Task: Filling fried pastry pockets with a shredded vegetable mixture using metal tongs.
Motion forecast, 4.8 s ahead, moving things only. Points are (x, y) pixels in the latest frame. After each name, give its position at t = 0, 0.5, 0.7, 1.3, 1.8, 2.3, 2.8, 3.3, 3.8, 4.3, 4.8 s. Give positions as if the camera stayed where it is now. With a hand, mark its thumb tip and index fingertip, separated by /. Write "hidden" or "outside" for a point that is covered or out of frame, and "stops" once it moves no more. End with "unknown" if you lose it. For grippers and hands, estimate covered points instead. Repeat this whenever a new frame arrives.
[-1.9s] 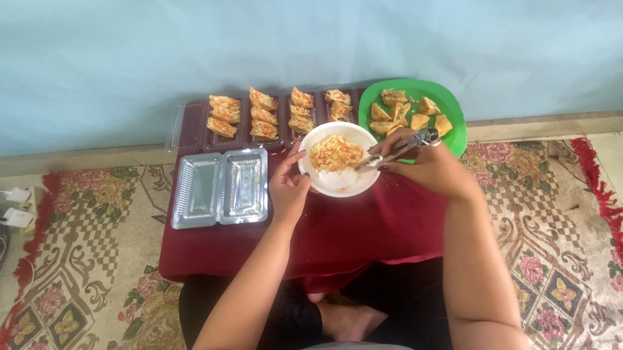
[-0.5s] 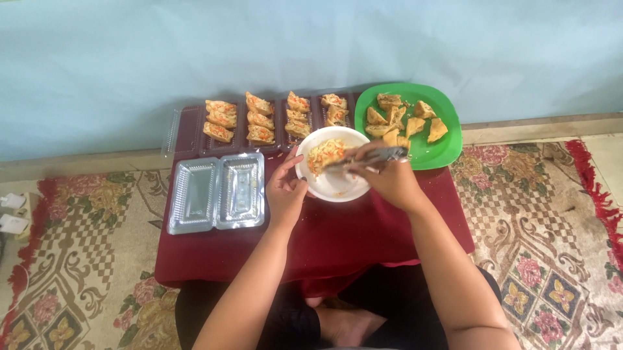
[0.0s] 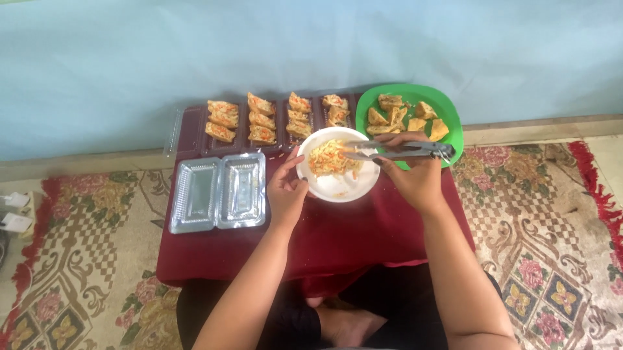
metal tongs: (397, 150) (378, 177) (386, 173) (394, 166) (392, 166) (385, 169) (389, 161) (393, 163) (353, 194) (387, 163) (379, 167)
left hand: (305, 186)/(305, 161) (304, 177)/(299, 156) (302, 173)/(298, 155) (297, 171)/(298, 156) (296, 171)/(298, 156) (293, 169)/(297, 156) (301, 171)/(299, 155) (299, 173)/(298, 156) (301, 175)/(299, 157) (302, 173)/(300, 156) (308, 178)/(298, 155)
right hand: (369, 160)/(386, 148) (353, 179)/(380, 174) (361, 172)/(388, 169) (376, 164)/(399, 163) (371, 164)/(394, 163) (366, 168)/(387, 163) (366, 162)/(388, 159) (366, 165)/(388, 158) (335, 197)/(348, 187) (380, 166)/(387, 156) (367, 173)/(377, 164)

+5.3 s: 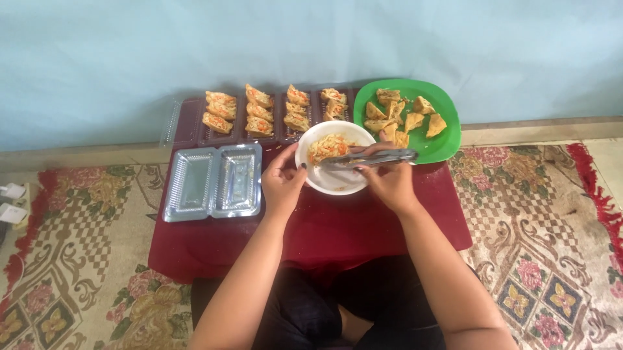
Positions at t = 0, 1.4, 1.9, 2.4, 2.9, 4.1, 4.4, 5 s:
metal tongs: (369, 159) (378, 119) (382, 122) (354, 143) (377, 129) (378, 136) (365, 138) (375, 138)
left hand: (302, 169)/(296, 145) (301, 169)/(296, 145) (312, 142)/(302, 119) (305, 139)/(307, 116) (305, 137)/(306, 117) (305, 141)/(309, 121) stops
right hand: (351, 164)/(363, 154) (360, 125)/(369, 114) (371, 123)/(381, 114) (332, 150)/(343, 150) (361, 135)/(369, 126) (363, 143)/(367, 135) (347, 150)/(353, 141) (358, 146)/(365, 139)

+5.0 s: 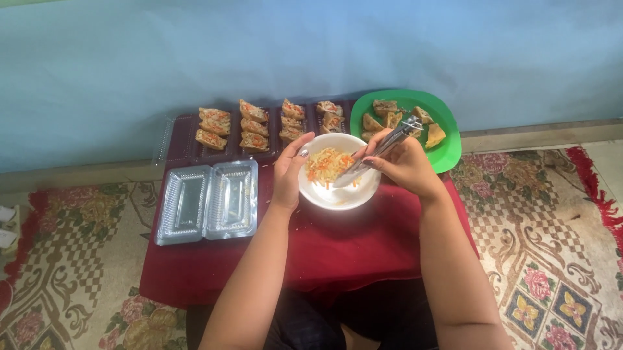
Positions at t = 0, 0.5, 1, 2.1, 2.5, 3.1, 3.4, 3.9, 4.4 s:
metal tongs: (378, 153) (367, 159) (358, 161) (383, 147) (373, 153) (366, 150) (349, 156) (346, 146) (437, 110)
right hand: (360, 160)/(368, 154) (351, 168)/(357, 161) (345, 172)/(350, 163) (369, 156)/(372, 146) (364, 161)/(367, 151) (351, 162)/(356, 151) (335, 172)/(343, 171) (329, 163)/(333, 149) (412, 101)/(430, 99)

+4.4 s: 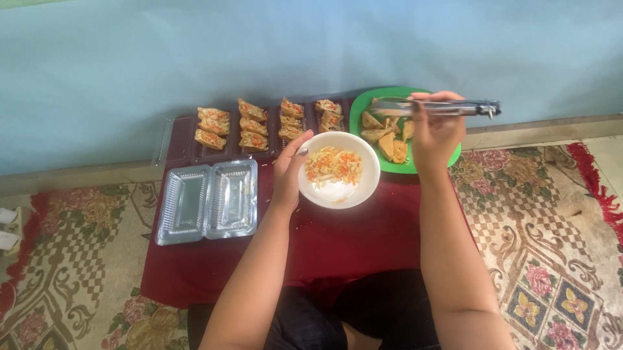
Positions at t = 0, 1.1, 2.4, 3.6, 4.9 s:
metal tongs: (435, 108) (429, 112) (453, 116) (420, 116) (463, 108)
golden fried pastry pocket: hidden (343, 130) (405, 112) hidden (403, 117)
left hand: (307, 153)/(311, 134) (313, 155)/(306, 133) (291, 146)/(291, 131) (288, 145)/(285, 129) (287, 146)/(284, 129)
right hand: (410, 99)/(427, 96) (420, 107)/(431, 104) (434, 102)/(451, 105) (397, 120)/(408, 112) (441, 104)/(453, 102)

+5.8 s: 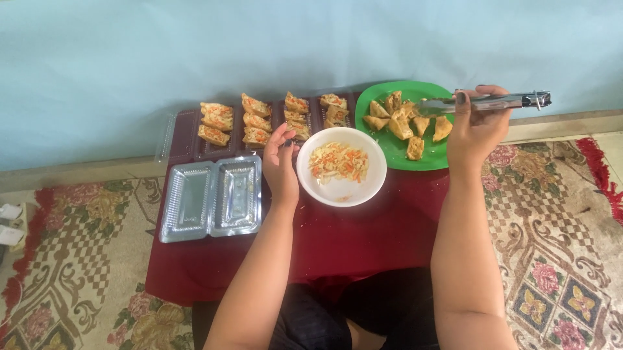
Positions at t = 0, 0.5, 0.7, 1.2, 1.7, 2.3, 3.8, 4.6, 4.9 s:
metal tongs: (483, 103) (473, 109) (459, 115) (404, 121) (402, 123) (389, 129) (376, 140) (363, 151) (389, 136)
golden fried pastry pocket: (408, 110) (405, 100) (392, 100) (332, 151) (330, 152) (315, 145) stops
left hand: (290, 139)/(286, 123) (290, 143)/(285, 125) (292, 142)/(287, 125) (317, 149)/(310, 121) (329, 162)/(329, 142) (312, 157)/(309, 133) (307, 161)/(307, 138) stops
right hand: (461, 89)/(476, 87) (453, 94)/(466, 95) (441, 101)/(454, 103) (398, 113)/(405, 107) (400, 116)/(404, 109) (367, 131)/(381, 118) (351, 150)/(364, 138) (341, 165)/(347, 149) (360, 141)/(374, 132)

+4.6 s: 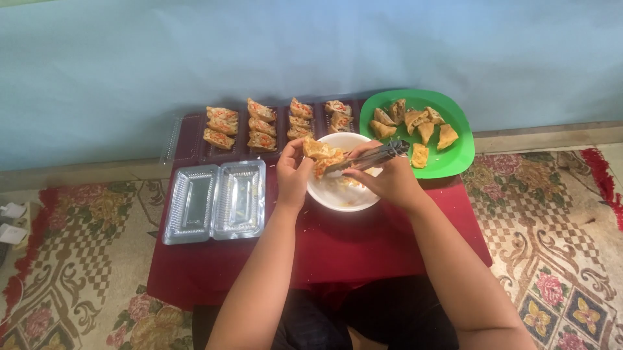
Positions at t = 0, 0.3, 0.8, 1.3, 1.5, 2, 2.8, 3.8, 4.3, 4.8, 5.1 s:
metal tongs: (366, 159) (392, 146) (394, 144) (398, 142) (390, 145) (375, 158) (377, 153) (388, 154) (406, 137) (389, 145) (389, 140)
golden fried pastry pocket: (318, 150) (319, 151) (319, 150) (316, 151) (316, 150) (316, 151) (313, 145) (310, 144) (311, 145) (312, 146) (314, 136)
left hand: (311, 166)/(312, 142) (310, 165)/(311, 142) (309, 164)/(310, 142) (308, 163)/(309, 141) (308, 163)/(311, 143) (311, 161)/(312, 140) (311, 164)/(308, 139) (310, 162)/(305, 140) (310, 163)/(307, 142) (314, 163)/(307, 139) (322, 155)/(310, 132)
right hand: (344, 173)/(350, 157) (364, 150)/(378, 141) (367, 148)/(379, 142) (373, 141)/(386, 136) (364, 148)/(379, 140) (347, 164)/(360, 151) (349, 157)/(361, 149) (367, 168)/(372, 155) (376, 140)/(392, 134) (364, 149)/(376, 143) (364, 148)/(376, 140)

